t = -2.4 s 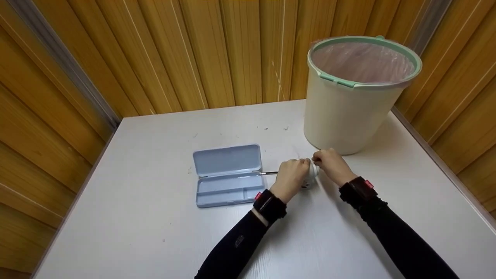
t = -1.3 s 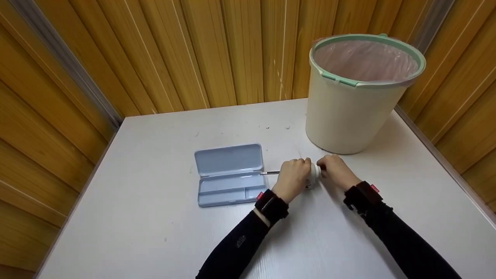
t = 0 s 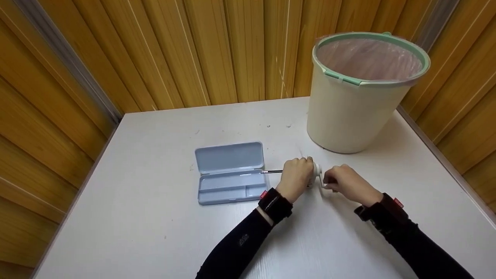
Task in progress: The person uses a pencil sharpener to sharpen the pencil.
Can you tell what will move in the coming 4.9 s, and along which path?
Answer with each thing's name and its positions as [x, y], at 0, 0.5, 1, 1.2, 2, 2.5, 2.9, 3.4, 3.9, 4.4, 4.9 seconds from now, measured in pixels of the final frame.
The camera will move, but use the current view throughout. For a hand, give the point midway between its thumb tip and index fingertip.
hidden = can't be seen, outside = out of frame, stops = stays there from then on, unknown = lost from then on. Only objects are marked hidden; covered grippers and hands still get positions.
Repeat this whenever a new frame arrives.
right hand: [330, 191] [330, 188] [330, 173] [330, 167] [328, 160] [326, 159] [325, 158] [325, 158] [324, 157] [323, 167] [322, 169]

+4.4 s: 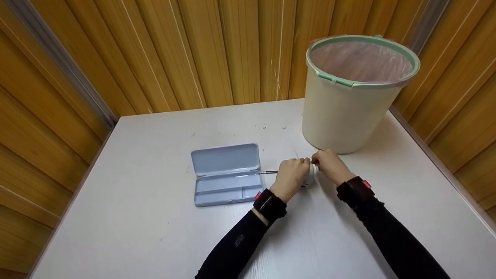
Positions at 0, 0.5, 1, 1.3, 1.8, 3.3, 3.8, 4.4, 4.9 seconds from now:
right hand: [318, 167] [317, 169] [324, 177] [322, 185] [323, 192] [325, 167] [321, 156] [319, 169] [322, 176]

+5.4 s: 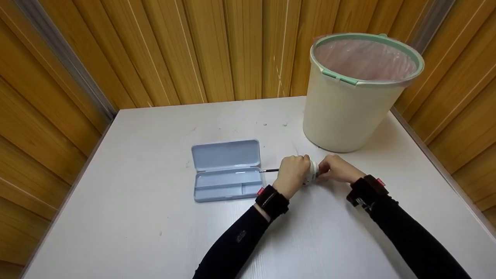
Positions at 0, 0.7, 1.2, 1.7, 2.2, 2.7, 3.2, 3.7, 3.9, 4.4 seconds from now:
right hand: [322, 183] [324, 188] [325, 187] [326, 182] [328, 175] [325, 162] [324, 158] [320, 156] [319, 158] [320, 171]

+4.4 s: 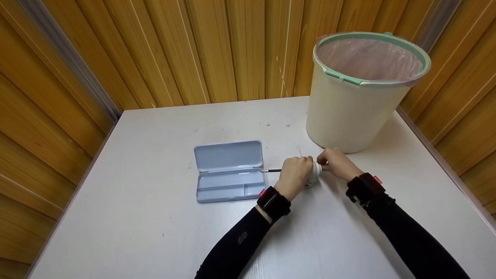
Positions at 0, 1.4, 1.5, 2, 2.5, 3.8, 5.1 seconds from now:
dark pencil: [277, 170] [277, 170] [277, 170] [277, 170] [277, 170] [277, 170] [287, 168]
left hand: [310, 168] [311, 169] [311, 168] [310, 168] [310, 168] [311, 168] [293, 174]
right hand: [323, 172] [328, 189] [329, 187] [330, 171] [327, 158] [326, 179] [308, 169]

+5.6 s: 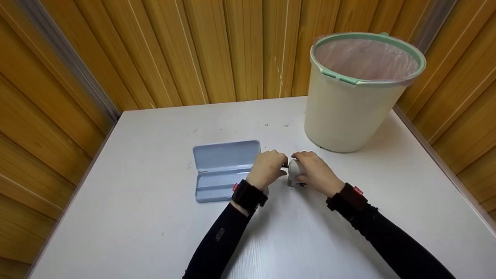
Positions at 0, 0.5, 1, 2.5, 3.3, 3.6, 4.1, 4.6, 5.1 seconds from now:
dark pencil: [284, 167] [284, 168] [283, 168] [277, 169] [259, 162] [258, 160] [247, 160] [231, 164] [229, 176]
left hand: [290, 173] [291, 173] [291, 175] [281, 176] [262, 170] [260, 167] [251, 166] [233, 171] [231, 181]

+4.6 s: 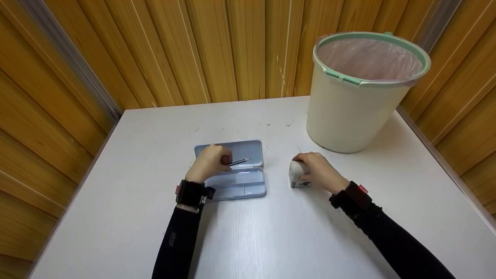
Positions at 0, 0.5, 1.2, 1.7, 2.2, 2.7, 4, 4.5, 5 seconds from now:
dark pencil: [233, 164] [230, 176] [227, 180] [225, 181] [225, 181] [225, 181] [214, 177] stops
light blue pencil case: [230, 170] [230, 170] [230, 170] [230, 170] [230, 170] [229, 170] [218, 166] stops
left hand: [235, 171] [232, 181] [232, 181] [228, 178] [208, 192] [205, 181] [192, 181] [235, 157] [270, 166]
right hand: [301, 173] [301, 174] [302, 173] [297, 172] [264, 181] [263, 191] [252, 186] [283, 168] [300, 172]

